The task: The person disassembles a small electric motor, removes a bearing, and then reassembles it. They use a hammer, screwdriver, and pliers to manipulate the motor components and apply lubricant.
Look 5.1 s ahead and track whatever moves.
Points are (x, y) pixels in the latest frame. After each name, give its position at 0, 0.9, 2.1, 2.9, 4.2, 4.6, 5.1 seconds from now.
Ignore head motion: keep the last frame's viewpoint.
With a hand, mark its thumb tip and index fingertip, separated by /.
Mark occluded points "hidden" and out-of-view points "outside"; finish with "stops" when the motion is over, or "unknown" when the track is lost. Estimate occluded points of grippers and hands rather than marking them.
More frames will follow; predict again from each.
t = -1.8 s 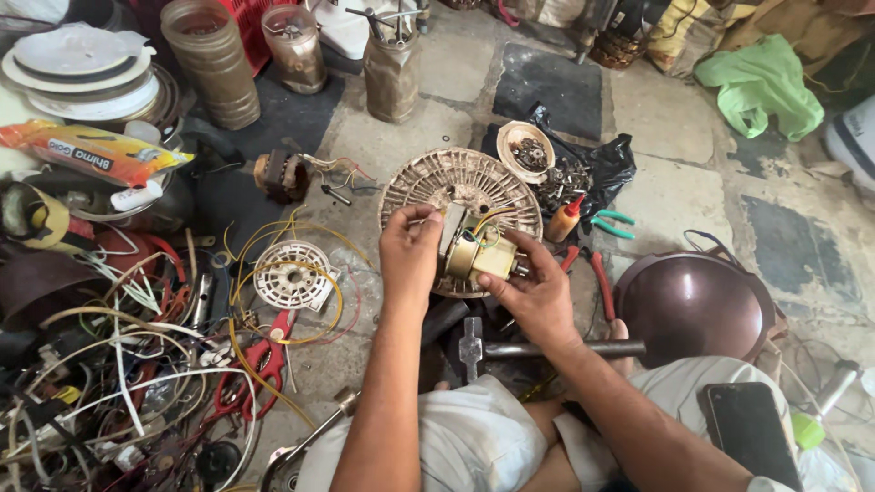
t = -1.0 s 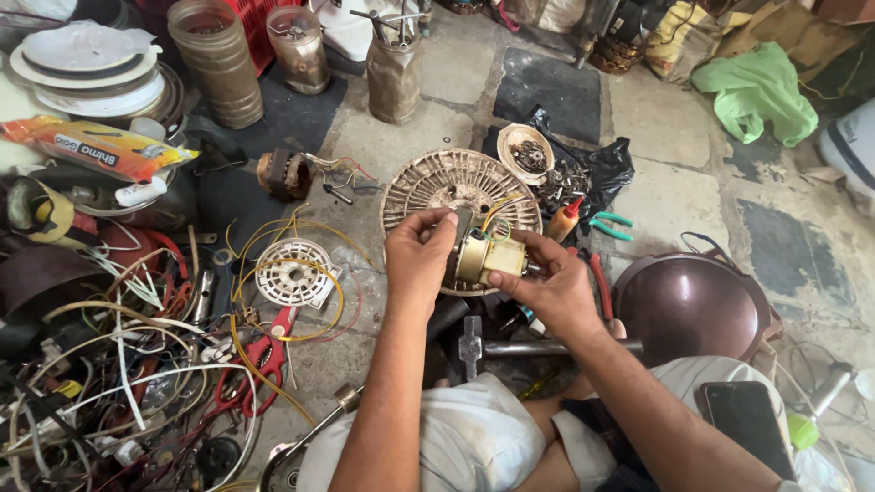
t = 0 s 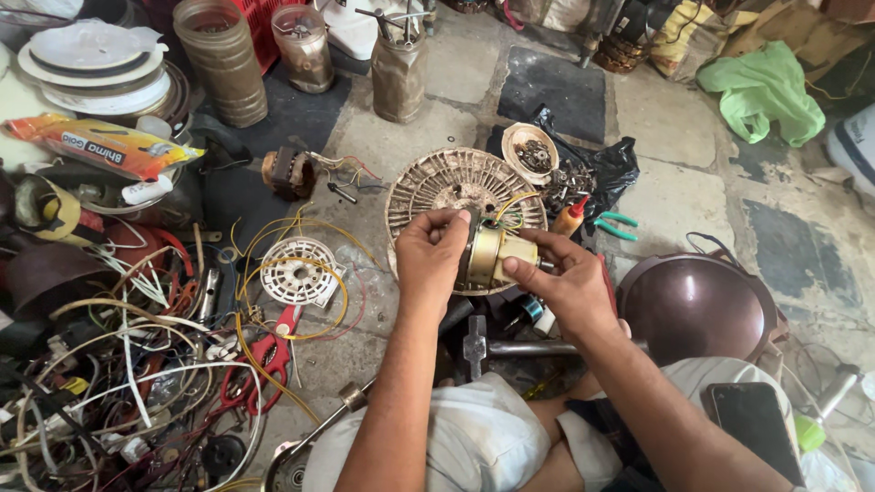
electric motor stator with metal housing: (492, 254) (514, 250) (425, 208) (431, 203) (435, 207) stops
small oil bottle with red nozzle: (569, 219) (569, 219) (569, 219) (599, 229) (563, 308) stops
left hand: (463, 217)/(461, 219) (580, 289)/(555, 234) (467, 217)/(390, 190) (473, 213)/(395, 184) (474, 218)/(397, 186) stops
right hand: (509, 268)/(522, 235) (565, 260)/(524, 262) (584, 267)/(593, 254) (576, 245)/(597, 244) (569, 319)/(560, 300) stops

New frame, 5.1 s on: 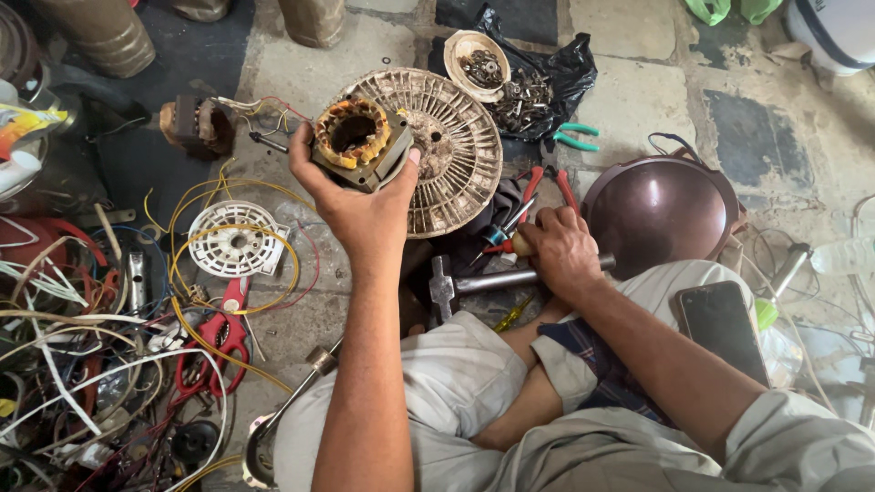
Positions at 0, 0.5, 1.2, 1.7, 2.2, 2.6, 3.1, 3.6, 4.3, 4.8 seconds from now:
electric motor stator with metal housing: (361, 144) (349, 131) (356, 136) (365, 140) (368, 146) (400, 162) (390, 155) (405, 161) stops
small oil bottle with red nozzle: (522, 243) (541, 184) (519, 95) (523, 129) (521, 133) (521, 133) (521, 133) hidden hidden hidden
motor rotor with teal band and steel shaft: (496, 236) (496, 236) (496, 236) (496, 236) (492, 235) (519, 222) (578, 195) (447, 140) (416, 144) (407, 148)
left hand: (412, 154)/(305, 124) (403, 143)/(287, 115) (408, 147)/(297, 120) (417, 152)/(311, 122) (424, 157)/(308, 134) (449, 174)/(337, 141) (445, 165)/(322, 138) (457, 181)/(351, 129) (455, 181)/(357, 128) (452, 184)/(358, 124)
right hand: (533, 252)/(522, 230) (525, 203)/(551, 166) (498, 124)/(521, 101) (505, 155)/(526, 136) (493, 222)/(512, 240) (468, 243)/(492, 251) (581, 203)/(573, 177) (450, 184)/(462, 88) (423, 191)/(429, 102) (429, 192)/(425, 106)

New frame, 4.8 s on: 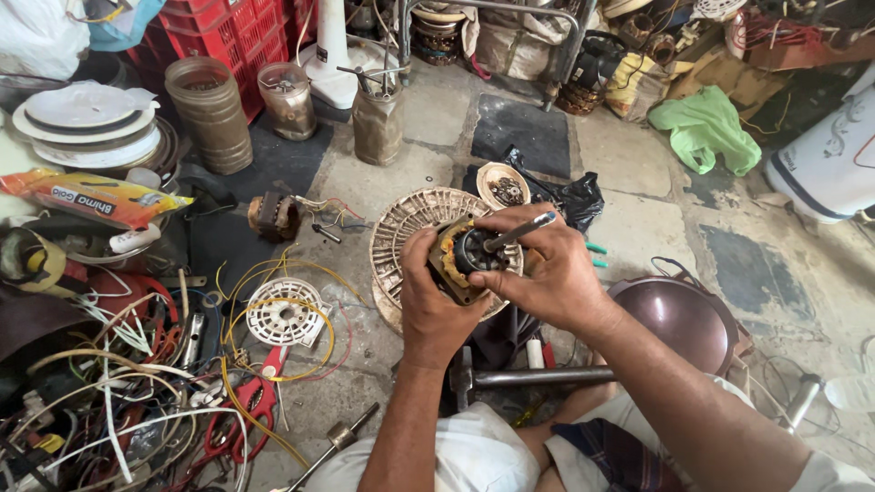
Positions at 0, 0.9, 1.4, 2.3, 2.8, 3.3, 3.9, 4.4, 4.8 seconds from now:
electric motor stator with metal housing: (462, 261) (463, 259) (462, 259) (466, 261) (469, 271) (475, 278) (466, 281) (461, 282) (481, 279)
motor rotor with teal band and steel shaft: (477, 250) (483, 247) (483, 248) (476, 254) (479, 262) (491, 262) (489, 286) (485, 289) (493, 273)
left hand: (493, 281)/(433, 232) (495, 284)/(434, 231) (497, 285)/(435, 230) (497, 283)/(432, 237) (498, 293)/(438, 244) (504, 299)/(447, 251) (498, 296)/(438, 255) (497, 297)/(435, 255) (510, 299)/(456, 252)
right hand: (479, 285)/(482, 223) (483, 283)/(484, 221) (479, 285)/(478, 222) (501, 230)/(495, 218) (487, 244)/(484, 217) (510, 244)/(495, 231) (485, 255)/(475, 239) (485, 250)/(470, 226) (515, 231)/(507, 225)

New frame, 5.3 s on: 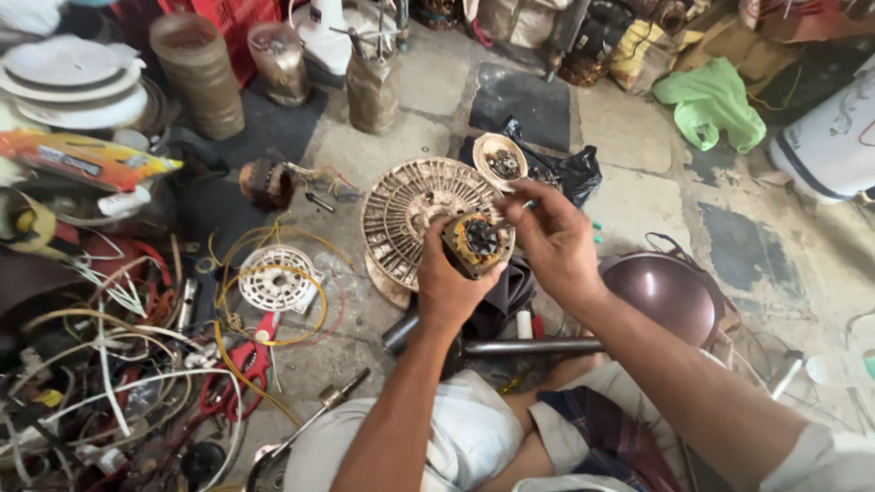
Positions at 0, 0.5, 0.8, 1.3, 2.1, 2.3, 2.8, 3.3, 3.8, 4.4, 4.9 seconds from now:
electric motor stator with metal housing: (476, 245) (489, 232) (485, 229) (476, 223) (473, 234) (472, 235) (468, 237) (467, 236) (457, 231) (467, 231) (473, 227)
motor rotor with teal band and steel shaft: (481, 238) (499, 228) (494, 226) (484, 217) (475, 225) (476, 229) (469, 230) (471, 227) (462, 222) (479, 223) (485, 223)
left hand: (506, 263)/(451, 219) (508, 262)/(447, 202) (506, 256)/(444, 202) (505, 253)/(429, 198) (505, 253)/(440, 203) (505, 254)/(440, 206) (498, 257)/(435, 210) (499, 258)/(435, 208) (489, 252)/(420, 203) (494, 248)/(407, 196) (486, 249)/(410, 198)
right hand: (509, 217)/(518, 184) (475, 256)/(502, 205) (476, 256)/(502, 201) (465, 250)/(487, 196) (524, 193)/(524, 147) (518, 206)/(509, 198) (500, 194)/(488, 176) (489, 199)/(511, 200) (497, 191)/(487, 171) (478, 260)/(503, 184) (461, 269)/(497, 191)

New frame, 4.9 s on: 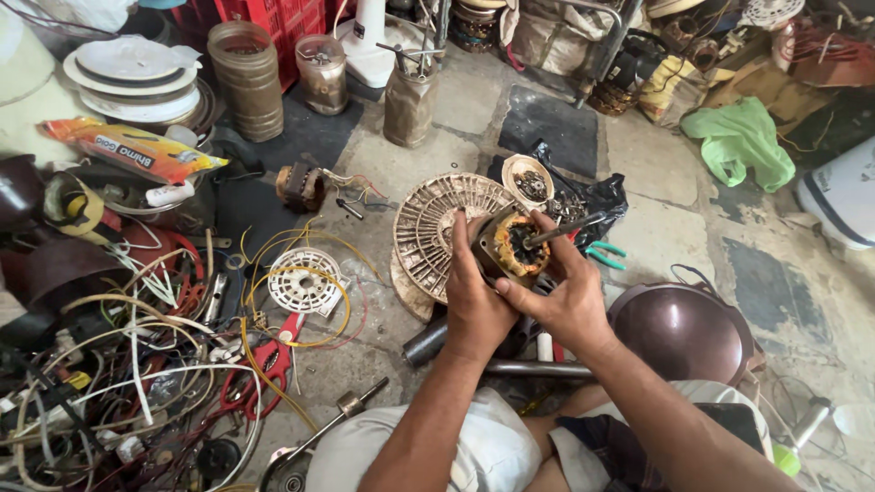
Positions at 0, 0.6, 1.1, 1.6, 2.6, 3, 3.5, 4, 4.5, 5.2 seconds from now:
electric motor stator with metal housing: (513, 246) (516, 249) (522, 249) (507, 246) (499, 257) (500, 252) (498, 254) (500, 251) (498, 256) (535, 248)
motor rotor with teal band and steel shaft: (525, 243) (529, 243) (540, 244) (515, 242) (506, 245) (507, 242) (503, 246) (507, 241) (500, 252) (539, 251)
left hand: (523, 269)/(456, 213) (528, 273)/(461, 209) (530, 274)/(468, 210) (529, 274)/(465, 213) (529, 285)/(473, 227) (528, 279)/(473, 222) (536, 276)/(471, 222) (535, 272)/(466, 221) (540, 272)/(455, 233) (516, 279)/(474, 221)
right hand: (498, 286)/(537, 212) (506, 290)/(539, 211) (513, 288)/(541, 216) (497, 292)/(528, 214) (538, 206)/(525, 199) (534, 194)/(520, 179) (522, 210)/(524, 202) (526, 200)/(520, 195) (556, 238)/(523, 231) (582, 215)/(537, 221)

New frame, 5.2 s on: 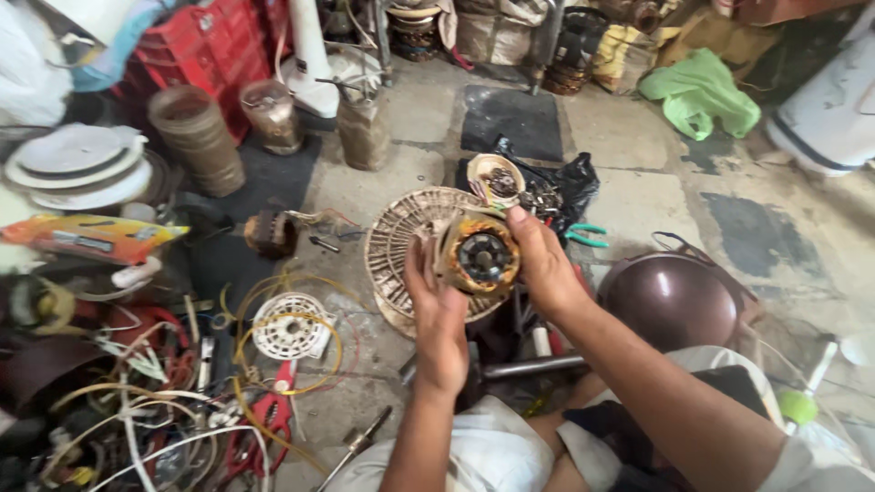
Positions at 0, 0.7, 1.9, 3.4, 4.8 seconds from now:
electric motor stator with metal housing: (479, 253) (427, 272) (416, 271) (417, 272) (392, 276)
motor rotor with teal band and steel shaft: (483, 256) (423, 280) (409, 273) (419, 276) (408, 270)
left hand: (458, 293)/(415, 239) (381, 279)/(417, 248) (377, 273)/(408, 247) (378, 278)/(399, 247) (370, 267)/(364, 257)
right hand: (516, 210)/(480, 223) (445, 302)/(460, 210) (437, 276)/(424, 263) (409, 320)/(411, 226) (484, 262)/(496, 281)

